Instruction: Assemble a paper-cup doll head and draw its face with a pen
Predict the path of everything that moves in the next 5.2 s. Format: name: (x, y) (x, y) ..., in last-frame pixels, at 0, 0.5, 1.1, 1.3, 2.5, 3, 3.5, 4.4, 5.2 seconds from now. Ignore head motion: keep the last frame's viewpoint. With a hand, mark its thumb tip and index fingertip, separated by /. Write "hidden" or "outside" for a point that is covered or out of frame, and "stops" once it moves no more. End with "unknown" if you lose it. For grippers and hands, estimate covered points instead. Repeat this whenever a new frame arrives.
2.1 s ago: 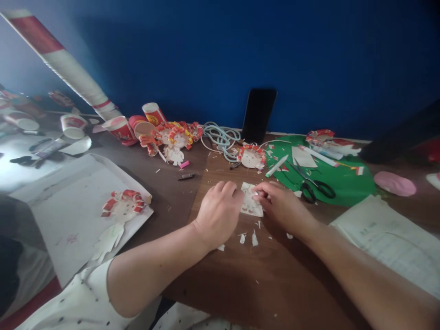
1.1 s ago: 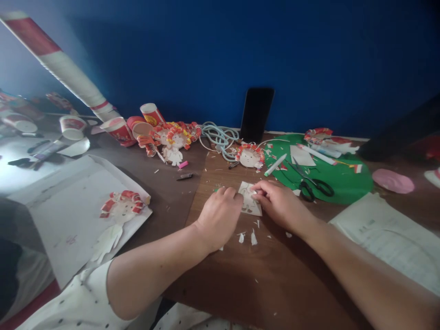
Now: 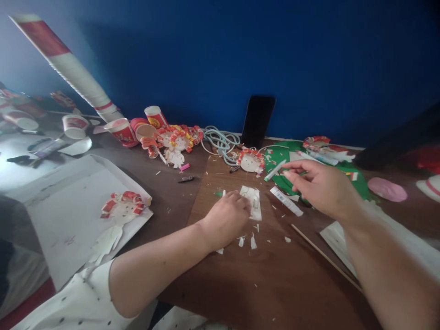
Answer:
black and silver pen: hidden hidden hidden hidden (227, 118) (304, 161) (302, 166) (302, 168) (305, 170)
left hand: (245, 215)/(250, 212) (249, 214)/(250, 211) (246, 215)/(253, 211) (246, 216)/(253, 209) (250, 217)/(251, 211) (248, 219)/(251, 213) (248, 216)/(251, 209) (247, 214)/(253, 206) (253, 204)/(256, 200)
right hand: (285, 173)/(282, 170) (300, 173)/(298, 175) (333, 164)/(330, 168) (347, 156)/(344, 163) (228, 120)/(229, 112) (304, 152)/(303, 148) (294, 163)/(286, 163) (295, 164)/(295, 170) (288, 172)/(281, 172)

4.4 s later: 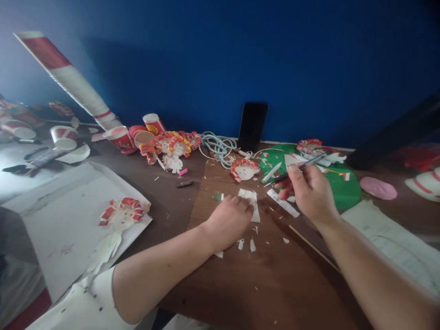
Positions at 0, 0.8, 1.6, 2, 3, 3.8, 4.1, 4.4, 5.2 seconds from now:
black and silver pen: (296, 170) (298, 172) (285, 191) (285, 191) (278, 193) stops
left hand: (246, 217)/(251, 209) (251, 206)/(254, 202) (249, 206)/(249, 200) (249, 210)/(247, 206) (246, 210)/(249, 203) stops
right hand: (289, 166)/(289, 172) (282, 174)/(276, 174) (263, 189)/(263, 188) (263, 189)/(262, 187) (261, 192)/(260, 191) (260, 192)/(259, 192) (260, 192)/(259, 193) (260, 192)/(259, 194) (261, 194)/(261, 197)

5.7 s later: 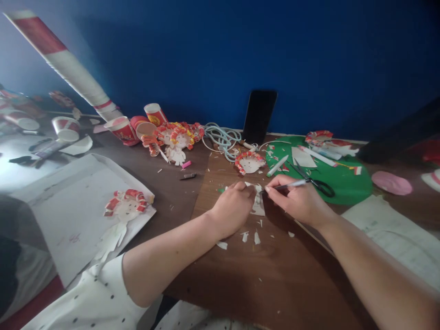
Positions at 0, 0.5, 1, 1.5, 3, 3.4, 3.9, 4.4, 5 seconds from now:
black and silver pen: (287, 185) (287, 185) (287, 186) (287, 186) (286, 187) (287, 186) (287, 187) (287, 189) (288, 194)

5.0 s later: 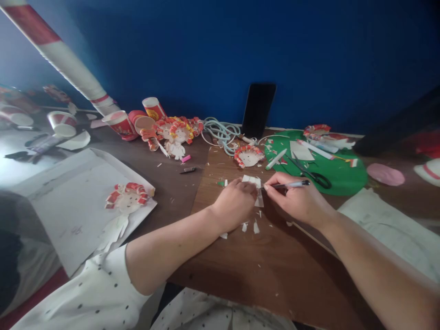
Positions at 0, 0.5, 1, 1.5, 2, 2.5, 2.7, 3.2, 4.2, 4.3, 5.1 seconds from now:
black and silver pen: (286, 185) (287, 189) (288, 195) (289, 196) (289, 194) (289, 194) (289, 195) (289, 200) (290, 196) stops
small white paper cutout: (258, 188) (259, 195) stops
right hand: (267, 186)/(268, 189) (268, 189)/(268, 192) (269, 193)/(269, 195) (270, 194)/(268, 196) (270, 192)/(268, 193) (270, 192)/(268, 194) (270, 194)/(268, 195) (267, 197)/(267, 198) (268, 193)/(267, 194) stops

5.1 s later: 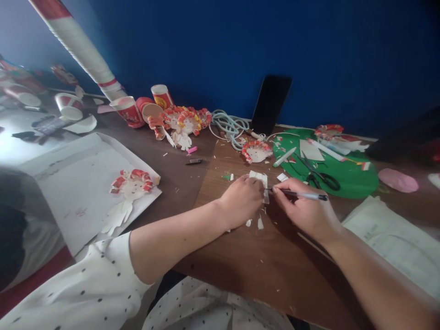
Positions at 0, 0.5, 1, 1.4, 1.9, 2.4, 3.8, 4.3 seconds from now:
black and silver pen: (298, 193) (299, 194) (298, 195) (299, 193) (298, 194) (295, 205) (297, 197) (298, 197)

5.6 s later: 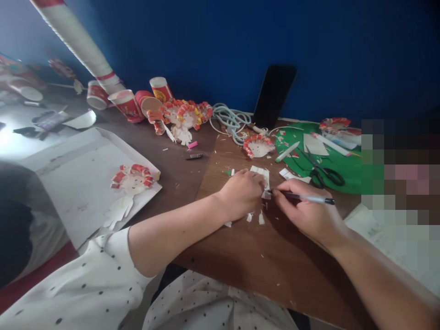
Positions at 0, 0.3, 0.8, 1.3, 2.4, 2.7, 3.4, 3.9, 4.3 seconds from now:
black and silver pen: (302, 196) (317, 198) (305, 197) (304, 198) (302, 194) (309, 195) (309, 197) (303, 196) (300, 196)

